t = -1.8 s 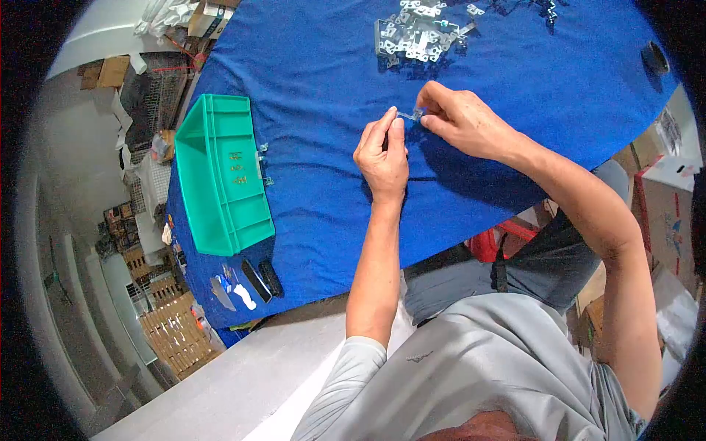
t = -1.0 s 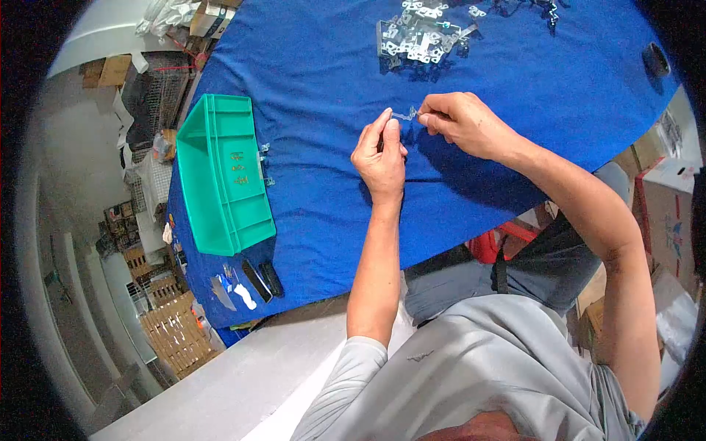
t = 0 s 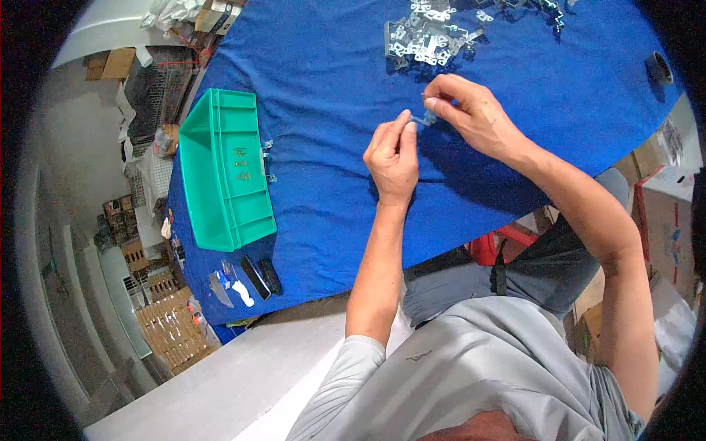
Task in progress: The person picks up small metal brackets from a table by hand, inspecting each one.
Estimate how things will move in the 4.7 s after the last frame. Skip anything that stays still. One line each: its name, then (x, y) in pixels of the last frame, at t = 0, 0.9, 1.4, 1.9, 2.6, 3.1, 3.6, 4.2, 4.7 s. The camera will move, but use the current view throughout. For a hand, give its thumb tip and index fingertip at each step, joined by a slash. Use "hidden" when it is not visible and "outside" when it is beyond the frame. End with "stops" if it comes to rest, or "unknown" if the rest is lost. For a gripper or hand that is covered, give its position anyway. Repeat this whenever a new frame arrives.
small silver metal bracket: (421, 119) (410, 118) (414, 118) (402, 118) (269, 155) (268, 163) stops
small silver metal bracket: (388, 39) (388, 39) (388, 39) (388, 39) (388, 39) (391, 34) (357, 52) (368, 120) (400, 106)
left hand: (408, 125)/(405, 111) (400, 124)/(396, 111) (406, 124)/(404, 114) (399, 124)/(393, 114) (278, 156)/(263, 147) (397, 46)/(381, 35) (364, 62)/(346, 49) (378, 127)/(355, 109) (389, 111)/(394, 100)
right hand: (429, 104)/(431, 98) (428, 122)/(431, 117) (427, 120)/(430, 108) (430, 100)/(432, 96) (422, 129)/(425, 124) (424, 133)/(428, 128) (425, 131)/(429, 124) (428, 116)/(433, 113) (427, 113)/(430, 111)

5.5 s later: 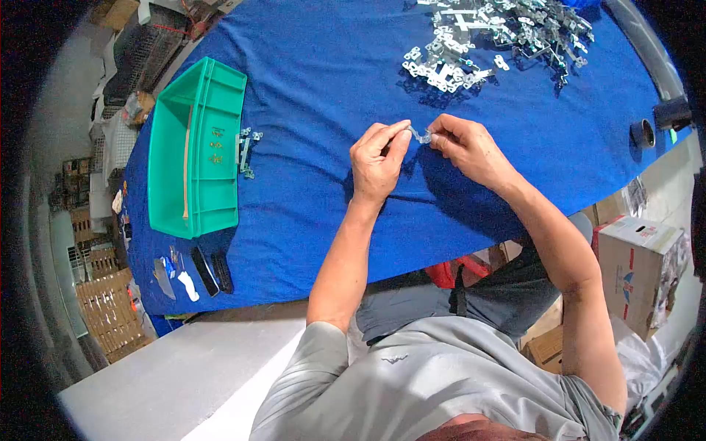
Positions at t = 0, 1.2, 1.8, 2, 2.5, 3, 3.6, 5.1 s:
small silver metal bracket: (418, 136) (409, 130) (421, 137) (425, 141) (405, 127) (412, 132) (426, 140) (423, 137)
left hand: (406, 133)/(406, 122) (395, 126)/(399, 123) (411, 136)/(410, 127) (415, 139)/(414, 130) (391, 125)/(397, 122) (397, 128)/(398, 123) (415, 139)/(414, 128) (413, 136)/(412, 126)

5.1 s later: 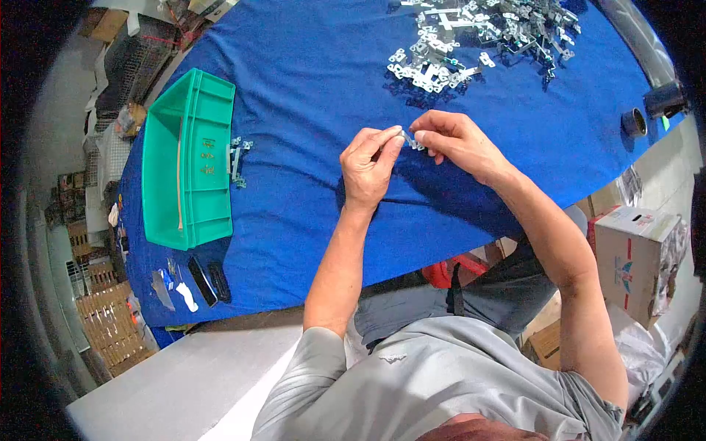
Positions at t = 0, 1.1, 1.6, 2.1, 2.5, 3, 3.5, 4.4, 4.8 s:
small silver metal bracket: (409, 139) (404, 137) (410, 140) (397, 131) stops

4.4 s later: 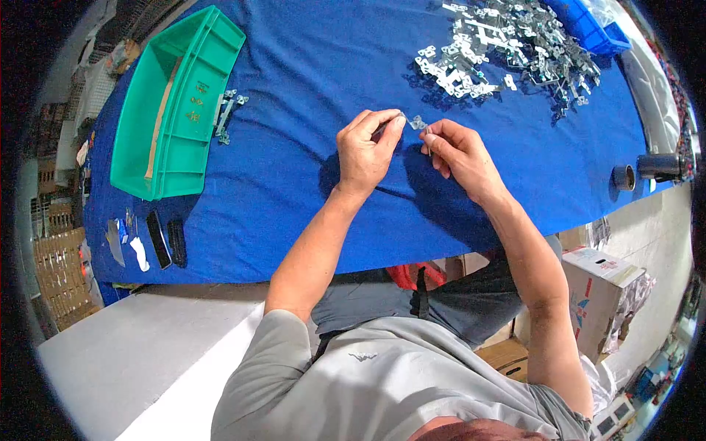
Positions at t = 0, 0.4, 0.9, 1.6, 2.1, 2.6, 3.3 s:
right hand: (426, 135)/(421, 141) (428, 138)/(431, 136) (424, 139)/(426, 133) (425, 137)/(420, 142) (426, 138)/(429, 126) (442, 121)/(439, 117) (428, 138)/(428, 130)

